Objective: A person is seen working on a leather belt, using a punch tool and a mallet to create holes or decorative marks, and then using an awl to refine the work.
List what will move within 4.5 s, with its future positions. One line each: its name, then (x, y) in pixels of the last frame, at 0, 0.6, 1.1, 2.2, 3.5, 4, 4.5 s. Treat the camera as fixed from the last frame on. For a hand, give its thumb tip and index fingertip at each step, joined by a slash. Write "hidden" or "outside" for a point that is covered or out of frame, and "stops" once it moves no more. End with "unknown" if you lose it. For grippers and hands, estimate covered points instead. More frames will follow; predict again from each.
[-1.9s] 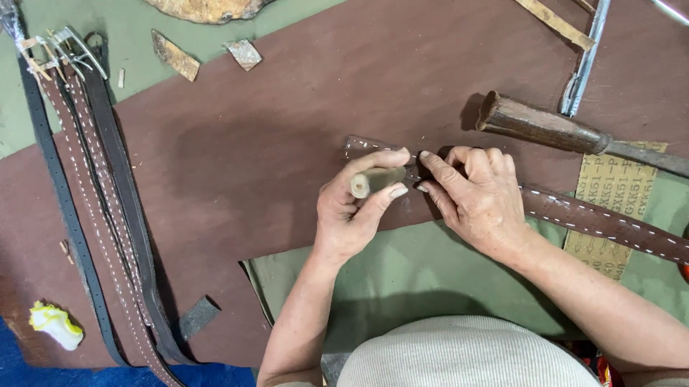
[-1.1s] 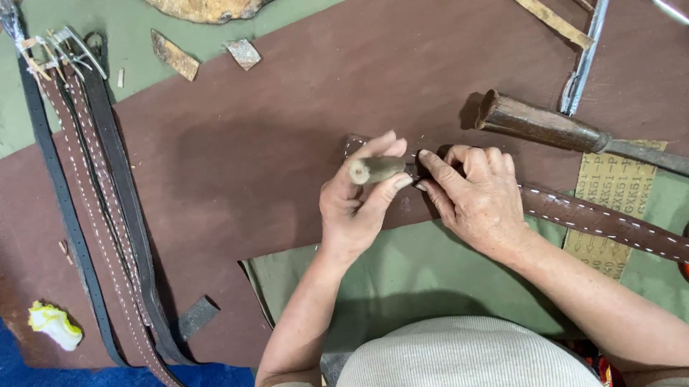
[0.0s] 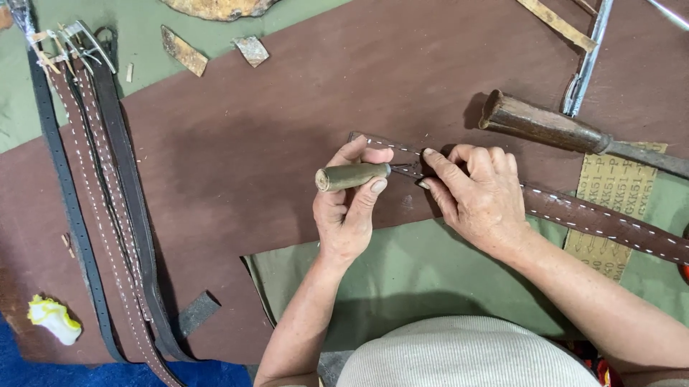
wooden-handled awl: (364, 174) (365, 174) (382, 186) hidden (383, 170) (384, 174) (362, 165)
large chisel with thick wooden handle (mallet): (578, 134) (578, 134) (578, 134) (506, 185) (639, 80) stops
brown white-stitched leather belt without buckle: (538, 203) (538, 203) (539, 203) (505, 222) (553, 205) stops
left hand: (378, 178)/(359, 141) (379, 177)/(360, 142) (407, 181)/(388, 163) (417, 181)/(414, 165) (413, 176)/(384, 154) (409, 183)/(391, 157) (379, 171)/(358, 148)
right hand: (432, 177)/(428, 156) (431, 178)/(429, 156) (431, 176)/(428, 155) (609, 187)/(579, 159) (448, 196)/(439, 178) (440, 192)/(429, 169) (438, 191)/(428, 169)

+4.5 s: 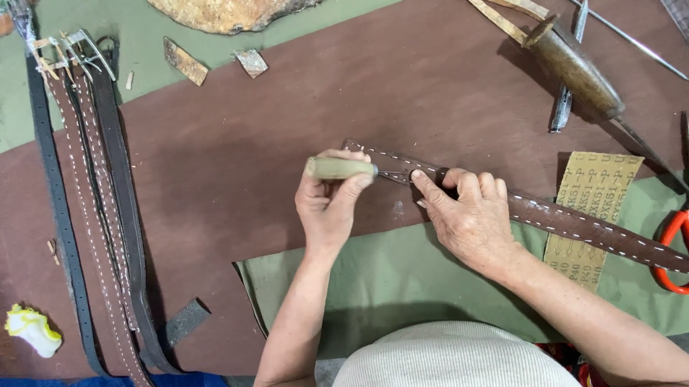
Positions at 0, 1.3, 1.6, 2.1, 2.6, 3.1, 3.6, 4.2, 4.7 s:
wooden-handled awl: (353, 170) (366, 161) (388, 181) (386, 177) (389, 181) (280, 184) (350, 171) (359, 169) (359, 167)
brown white-stitched leather belt without buckle: (530, 210) (528, 207) (523, 206) (528, 206) (525, 204) (526, 208) (520, 201) (523, 196) (523, 194)
left hand: (369, 175)/(350, 153) (377, 166)/(367, 142) (408, 185)/(387, 168) (404, 186)/(391, 155) (424, 180)/(410, 161) (298, 168)/(296, 158) (373, 175)/(355, 146) (376, 172)/(354, 137) (380, 171)/(357, 139)

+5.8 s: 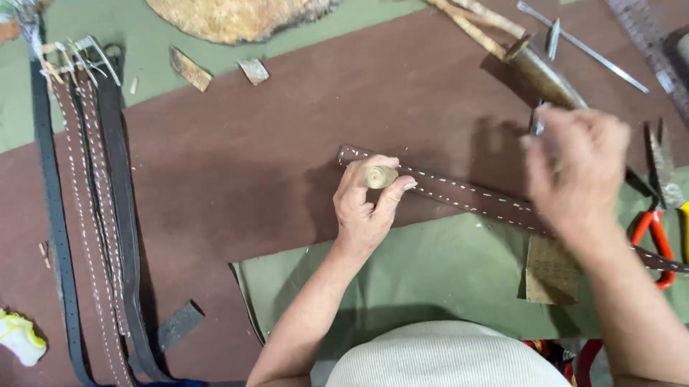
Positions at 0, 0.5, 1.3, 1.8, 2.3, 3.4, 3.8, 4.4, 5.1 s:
wooden-handled awl: (381, 176) (392, 173) (397, 185) (390, 175) (381, 163) (375, 187) (386, 188) (315, 175) (359, 181)
large chisel with thick wooden handle (mallet): (571, 102) (546, 122) (448, 181) (534, 136) stops
left hand: (408, 178)/(391, 178) (417, 181)/(401, 172) (419, 187)/(402, 180) (402, 186)/(402, 167) (415, 172)/(388, 159) (398, 194)/(393, 167) (404, 194)/(403, 169) (338, 184)/(309, 146) (375, 188)/(365, 167)
right hand: (524, 145)/(525, 122) (542, 148)/(557, 91) (478, 200)/(466, 145) (499, 160)/(514, 130) (418, 198)/(406, 185) (418, 199)/(405, 179) (420, 198)/(405, 177) (414, 199)/(406, 179) (422, 198)/(410, 185)

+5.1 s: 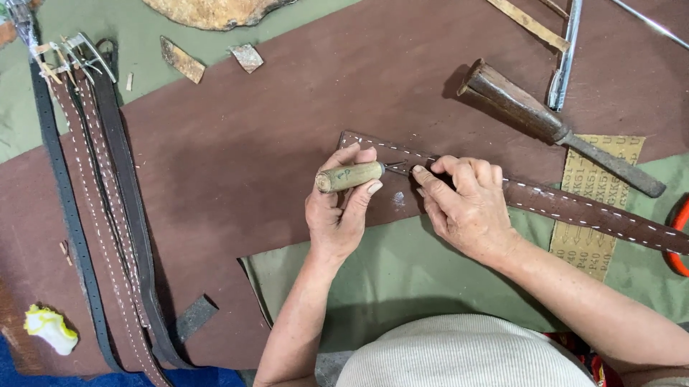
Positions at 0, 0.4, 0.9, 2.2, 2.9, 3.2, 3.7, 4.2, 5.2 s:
wooden-handled awl: (358, 174) (361, 176) (380, 176) (399, 171) (402, 170) (381, 170) (371, 169) (325, 168) (364, 174)
large chisel with thick wooden handle (mallet): (545, 125) (545, 125) (545, 125) (459, 183) (535, 140) stops
brown white-stitched leather belt without buckle: (525, 195) (526, 196) (525, 194) (476, 202) (476, 202) (529, 200) stops
left hand: (376, 181)/(364, 159) (377, 181)/(358, 151) (399, 179)/(386, 155) (412, 179)/(401, 174) (397, 180)/(408, 143) (398, 179)/(391, 148) (405, 172)/(374, 140) (357, 174)/(333, 144) (382, 177)/(369, 144)
right hand: (429, 188)/(416, 174) (430, 188)/(417, 175) (429, 187)/(417, 174) (487, 195)/(472, 137) (412, 191)/(410, 153) (428, 188)/(418, 170) (423, 184)/(412, 165) (424, 184)/(414, 167) (427, 181)/(418, 168)

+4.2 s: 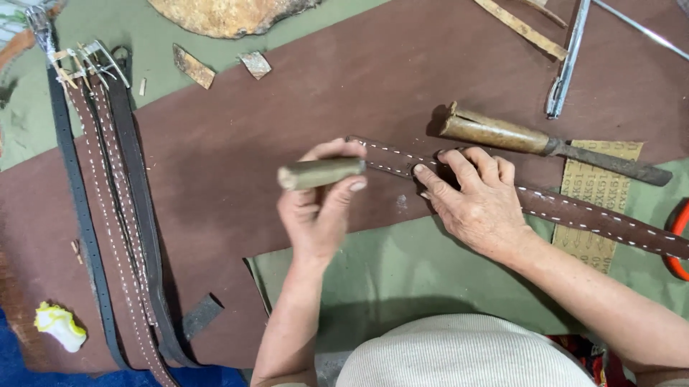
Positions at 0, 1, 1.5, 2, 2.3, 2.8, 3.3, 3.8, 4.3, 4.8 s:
wooden-handled awl: (332, 171) (369, 177) (372, 176) (347, 167) (363, 168) (366, 172) (372, 177) (374, 201) (365, 207) (370, 210)
large chisel with thick wooden handle (mallet): (537, 143) (537, 143) (537, 143) (537, 143) (537, 143) (537, 143) (537, 143) (537, 143) (537, 143) (526, 154)
brown white-stitched leather belt without buckle: (533, 201) (531, 200) (529, 199) (537, 204) (535, 201) (533, 200) (532, 201) (533, 201) (534, 203) (516, 198)
left hand: (363, 177)/(340, 148) (387, 180)/(374, 148) (395, 178)/(388, 154) (367, 167)/(360, 149) (381, 171)/(372, 155) (388, 175)/(376, 158) (396, 176)/(383, 161) (398, 193)/(384, 183) (390, 197)/(375, 190) (393, 202)/(379, 192)
right hand: (428, 187)/(418, 171) (431, 185)/(422, 172) (430, 185)/(422, 172) (431, 187)/(422, 172) (431, 186)/(422, 172) (431, 186)/(423, 172) (430, 185)/(424, 172) (431, 185)/(422, 171) (429, 187)/(422, 172) (498, 154)/(513, 119)

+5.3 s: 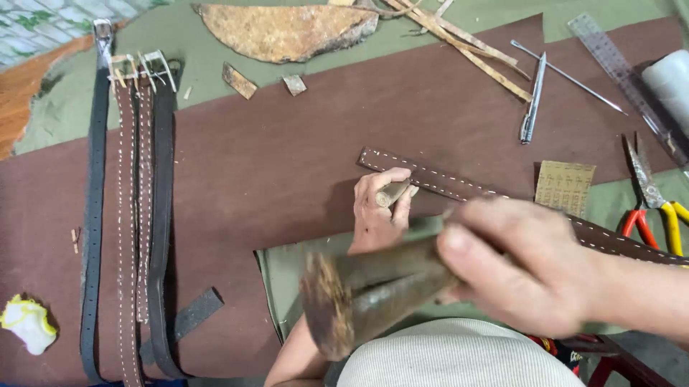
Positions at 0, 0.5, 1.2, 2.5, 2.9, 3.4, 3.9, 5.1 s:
wooden-handled awl: (393, 192) (384, 204) (424, 207) (467, 212) (431, 187) (460, 211) (460, 210) (443, 199)
large chisel with thick wooden handle (mallet): (452, 263) (445, 194) (525, 130) stops
left hand: (410, 189)/(405, 175) (403, 198)/(399, 183) (423, 211)/(430, 177) (417, 170)/(420, 168) (419, 172)/(422, 167) (412, 170)/(417, 185) (410, 169)/(416, 189) (404, 162)/(413, 185)
right hand: (441, 254)/(434, 211) (440, 207)/(427, 163) (427, 187)/(412, 178) (465, 198)/(445, 187) (443, 220)/(434, 196) (456, 202)/(440, 192) (459, 201)/(445, 189) (448, 204)/(435, 190)

